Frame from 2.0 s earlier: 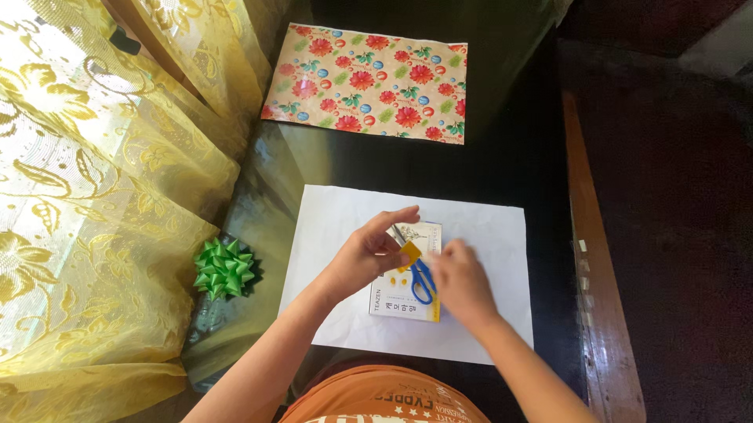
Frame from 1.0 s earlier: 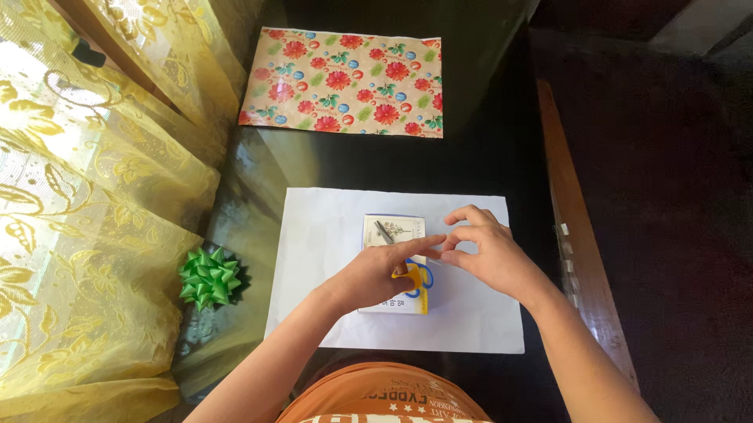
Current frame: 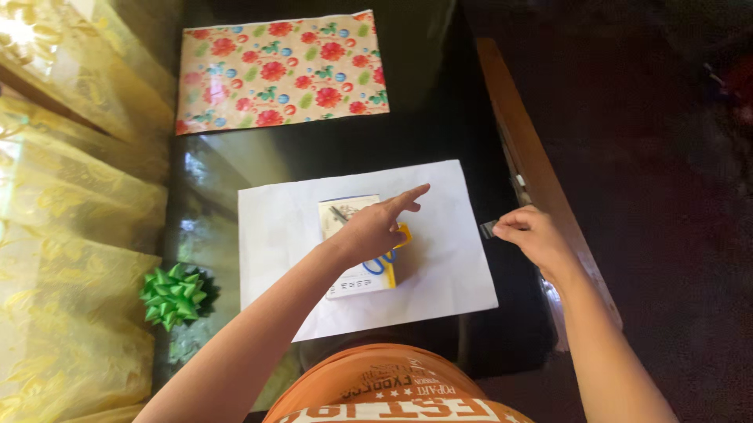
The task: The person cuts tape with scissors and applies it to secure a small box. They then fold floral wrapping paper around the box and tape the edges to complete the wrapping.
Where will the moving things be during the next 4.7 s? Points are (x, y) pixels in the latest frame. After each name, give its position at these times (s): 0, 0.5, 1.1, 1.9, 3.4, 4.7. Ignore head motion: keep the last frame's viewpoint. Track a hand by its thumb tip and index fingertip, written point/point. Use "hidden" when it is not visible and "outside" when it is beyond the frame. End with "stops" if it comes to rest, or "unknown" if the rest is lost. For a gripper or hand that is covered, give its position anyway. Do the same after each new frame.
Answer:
yellow tape roll: (402, 236) (441, 225) (439, 236) (424, 241) (380, 225) (360, 209)
small piece of clear tape: (488, 229) (536, 248) (548, 260) (536, 257) (514, 269) (514, 269)
left hand: (401, 239)/(426, 184) (438, 232)/(471, 178) (437, 244)/(470, 193) (419, 247)/(452, 196) (380, 234)/(358, 172) (348, 219)/(321, 166)
right hand: (494, 229)/(495, 229) (540, 249)/(539, 249) (548, 261)/(547, 264) (533, 261)/(537, 262) (402, 223)/(400, 202) (381, 243)/(366, 198)

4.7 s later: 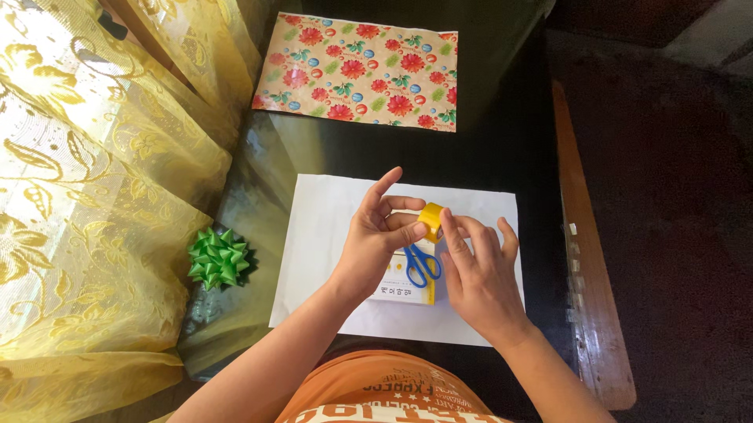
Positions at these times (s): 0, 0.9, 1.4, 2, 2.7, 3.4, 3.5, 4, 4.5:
yellow tape roll: (432, 221) (428, 219) (433, 220) (451, 231) (443, 238) (427, 237) (406, 229) (295, 197) (270, 203)
left hand: (419, 227)/(400, 172) (422, 228)/(405, 178) (418, 224)/(405, 179) (434, 241)/(434, 190) (435, 244)/(443, 221) (418, 252)/(416, 243) (403, 243)/(398, 236) (305, 205)/(297, 203) (272, 210)/(269, 206)
right hand: (443, 257)/(445, 211) (449, 250)/(442, 214) (464, 235)/(467, 216) (461, 242)/(457, 213) (454, 243)/(448, 221) (438, 240)/(435, 215) (430, 243)/(429, 213) (403, 259)/(396, 244) (417, 264)/(413, 255)

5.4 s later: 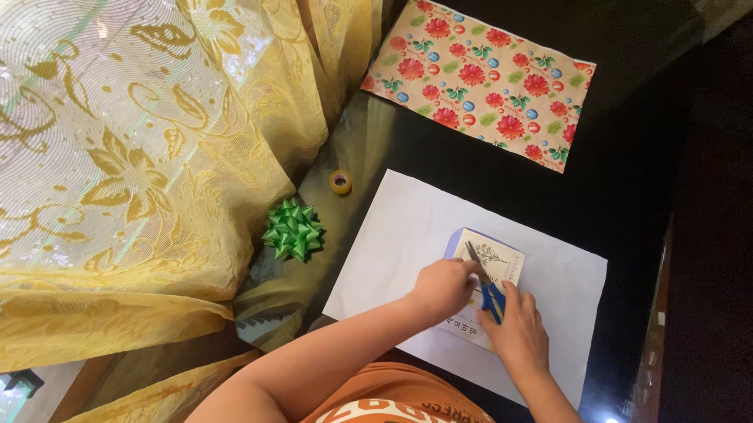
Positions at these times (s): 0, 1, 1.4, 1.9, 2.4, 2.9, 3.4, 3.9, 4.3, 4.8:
blue-handled scissors: (486, 283) (340, 210) (342, 209) (344, 210) (344, 232) stops
left hand: (471, 281)/(478, 275) (340, 230)/(344, 203) (339, 235)/(345, 220) (343, 233)/(349, 213) (445, 278)/(449, 231) (440, 290)/(458, 257) (438, 287)/(460, 259) (452, 303)/(479, 272) (454, 299)/(481, 271) (437, 357)/(480, 294)
right hand: (478, 316)/(505, 283) (473, 307)/(475, 283) (478, 316)/(480, 298) (485, 319)/(486, 299) (506, 307)/(532, 282) (502, 302)/(510, 281) (499, 307)/(512, 280) (477, 308)/(490, 267) (478, 309)/(487, 270) (473, 304)/(503, 247)

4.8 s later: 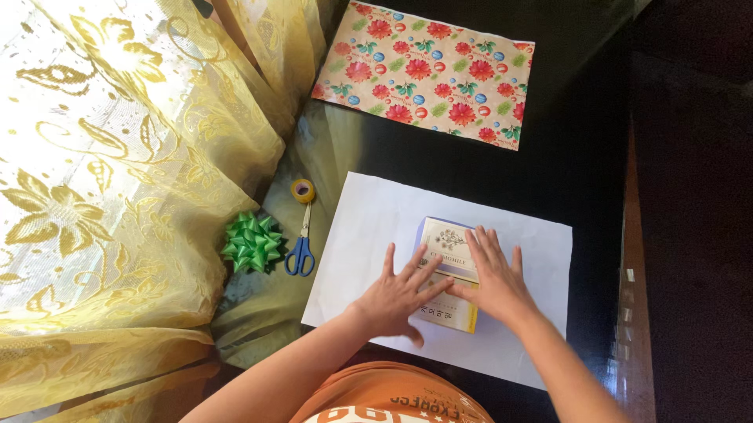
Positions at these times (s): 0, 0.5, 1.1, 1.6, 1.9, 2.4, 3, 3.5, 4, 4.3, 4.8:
floral wrapping paper with white back: (445, 274) (445, 274) (445, 274) (443, 274) (445, 274) (464, 281) (469, 282) stops
left hand: (416, 350)/(448, 281) (422, 331)/(440, 288) (398, 269)/(398, 234) (334, 247)/(319, 224) (338, 241)/(334, 238) (420, 251)/(413, 250) (433, 280)/(439, 240) (447, 258)/(440, 222) (459, 251)/(462, 218) (435, 246)/(419, 213) (443, 255)/(433, 224)
right hand: (445, 292)/(466, 231) (448, 267)/(463, 219) (447, 277)/(468, 222) (469, 302)/(497, 264) (465, 300)/(494, 266) (457, 304)/(486, 261) (458, 303)/(483, 262) (465, 296)/(484, 264) (464, 295)/(483, 263) (466, 295)/(482, 260) (466, 293)/(478, 258)

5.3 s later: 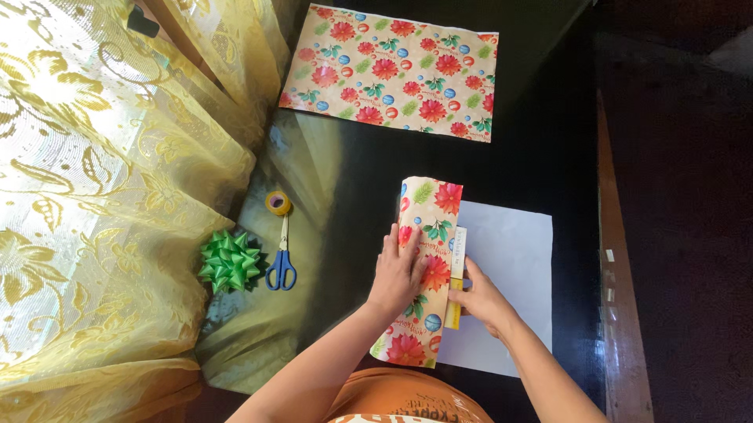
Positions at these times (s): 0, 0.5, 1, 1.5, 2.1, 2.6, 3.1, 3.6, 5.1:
left hand: (426, 259)/(417, 229) (426, 258)/(417, 227) (428, 261)/(419, 229) (427, 262)/(420, 231) (424, 251)/(425, 222) (412, 282)/(386, 248) (429, 283)/(427, 246) (433, 281)/(437, 246) (432, 282)/(437, 247)
right hand: (448, 292)/(456, 256) (448, 289)/(453, 254) (444, 278)/(448, 256) (444, 275)/(454, 256) (444, 275)/(455, 257) (443, 274)/(452, 256) (442, 275)/(452, 256) (442, 274)/(449, 257) (433, 328)/(458, 279)

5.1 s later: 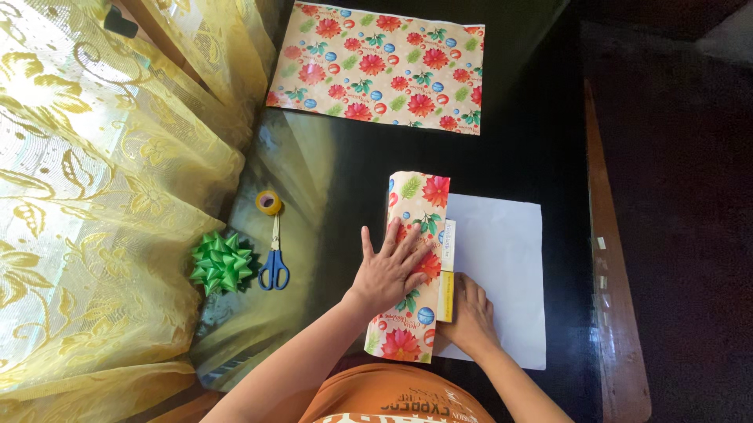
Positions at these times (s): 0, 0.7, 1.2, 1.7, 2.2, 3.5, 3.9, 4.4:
right hand: (430, 323)/(453, 272) (427, 322)/(450, 275) (430, 317)/(450, 273) (429, 316)/(451, 272) (431, 313)/(450, 271) (456, 307)/(454, 276) stops

